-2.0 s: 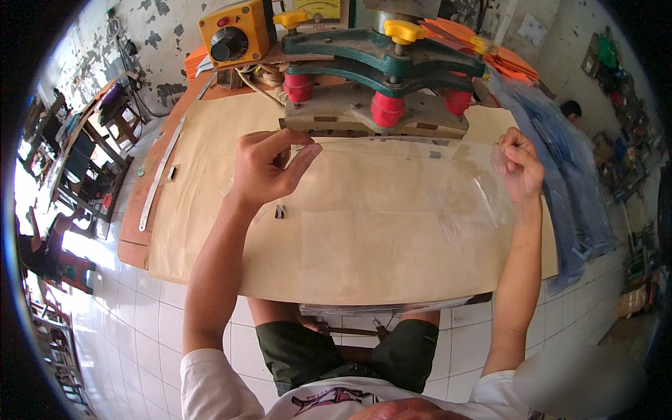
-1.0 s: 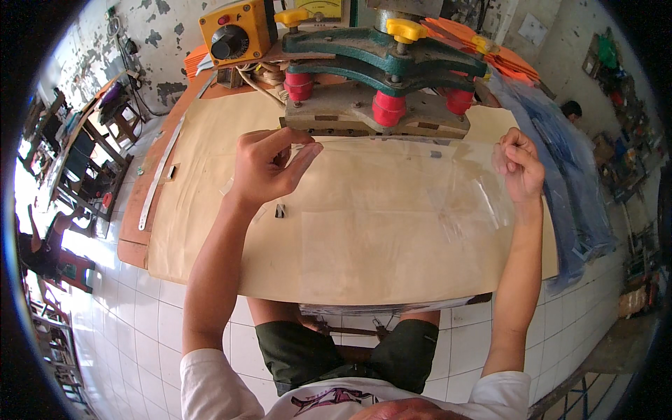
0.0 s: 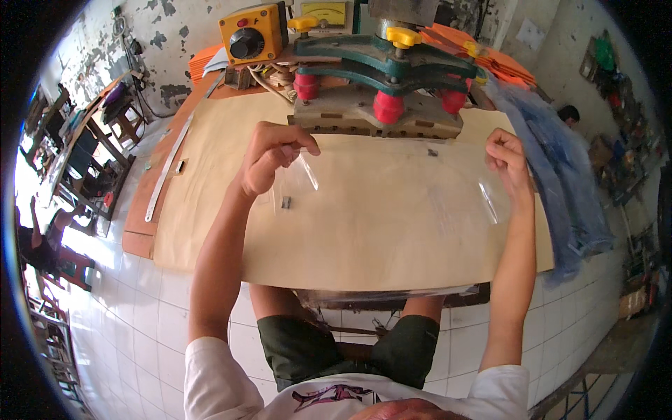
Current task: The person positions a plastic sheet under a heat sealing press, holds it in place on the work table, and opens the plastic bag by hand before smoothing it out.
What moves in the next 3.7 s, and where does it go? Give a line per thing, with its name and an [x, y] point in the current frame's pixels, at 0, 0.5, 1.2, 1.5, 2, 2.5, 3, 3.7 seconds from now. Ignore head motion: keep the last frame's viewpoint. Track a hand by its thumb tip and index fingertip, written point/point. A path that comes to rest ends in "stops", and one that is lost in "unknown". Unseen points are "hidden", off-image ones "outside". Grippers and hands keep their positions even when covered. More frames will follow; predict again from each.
clear plastic bag: [383, 215] [406, 277] [373, 272] [379, 234] [375, 243] [375, 238] [376, 240] [362, 243]
left hand: [291, 156]/[309, 153] [290, 303]/[264, 298] [277, 164]/[259, 163] [295, 175]/[281, 170] [437, 247]/[441, 213] [429, 227]/[425, 189] [418, 227]/[415, 184] [421, 231]/[428, 188]
right hand: [490, 146]/[492, 150] [531, 263]/[536, 263] [506, 201]/[513, 193] [476, 188]/[481, 184] [467, 190]/[476, 184] [524, 202]/[532, 191] [526, 230]/[528, 229] [463, 315]/[456, 310]

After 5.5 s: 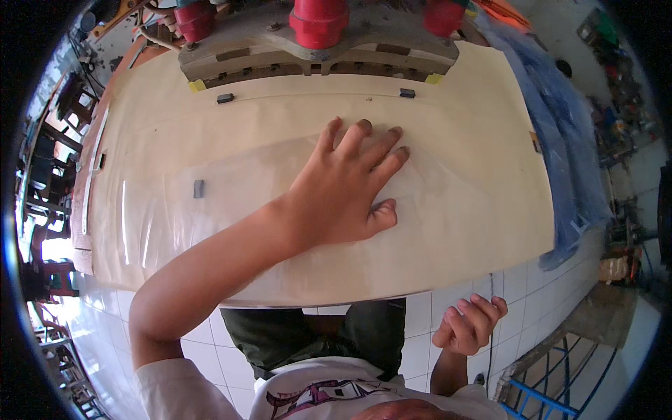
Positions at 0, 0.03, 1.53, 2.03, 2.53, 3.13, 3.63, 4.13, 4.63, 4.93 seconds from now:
clear plastic bag: [310, 231] [310, 232] [319, 254] [327, 260] [328, 260] [328, 257] [326, 253] [329, 253] [332, 260] [332, 261]
left hand: [384, 200]/[398, 150] [384, 200]/[399, 150] [382, 192]/[402, 150] stops
right hand: [456, 318]/[451, 313] [456, 317]/[451, 312] [466, 299]/[435, 278] [452, 303]/[430, 290] [449, 303]/[430, 295] [446, 305]/[426, 305] [436, 303]/[420, 313] [437, 305]/[424, 318] [445, 308]/[423, 314] [452, 311]/[420, 307]

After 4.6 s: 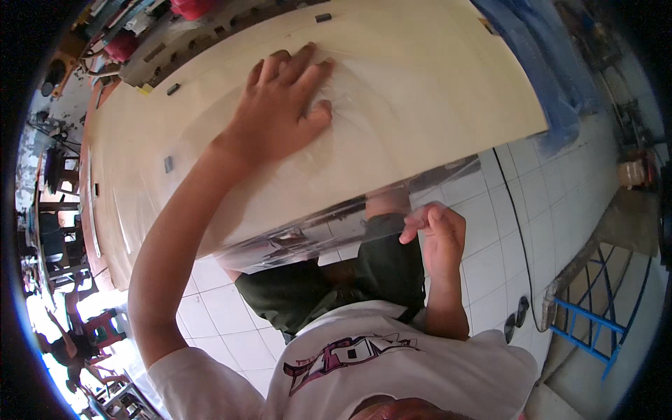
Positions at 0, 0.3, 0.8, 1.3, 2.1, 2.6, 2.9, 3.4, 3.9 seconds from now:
clear plastic bag: [294, 184] [294, 185] [289, 186] [284, 165] [297, 138] [264, 164] [268, 157] [253, 169] [247, 174]
left hand: [318, 105]/[324, 64] [320, 104]/[325, 64] [321, 102]/[325, 61] [325, 98]/[319, 42] [355, 102]/[362, 67] [374, 129]/[362, 95] [385, 141]/[361, 88] [358, 181]/[351, 133] [348, 203]/[292, 139]
right hand: [434, 208]/[414, 222] [442, 211]/[409, 215] [436, 213]/[412, 212] [525, 108]/[502, 98] [480, 58]/[504, 40] [485, 35]/outside [403, 50]/[378, 26] [351, 92]/[335, 61] [354, 88]/[343, 55]

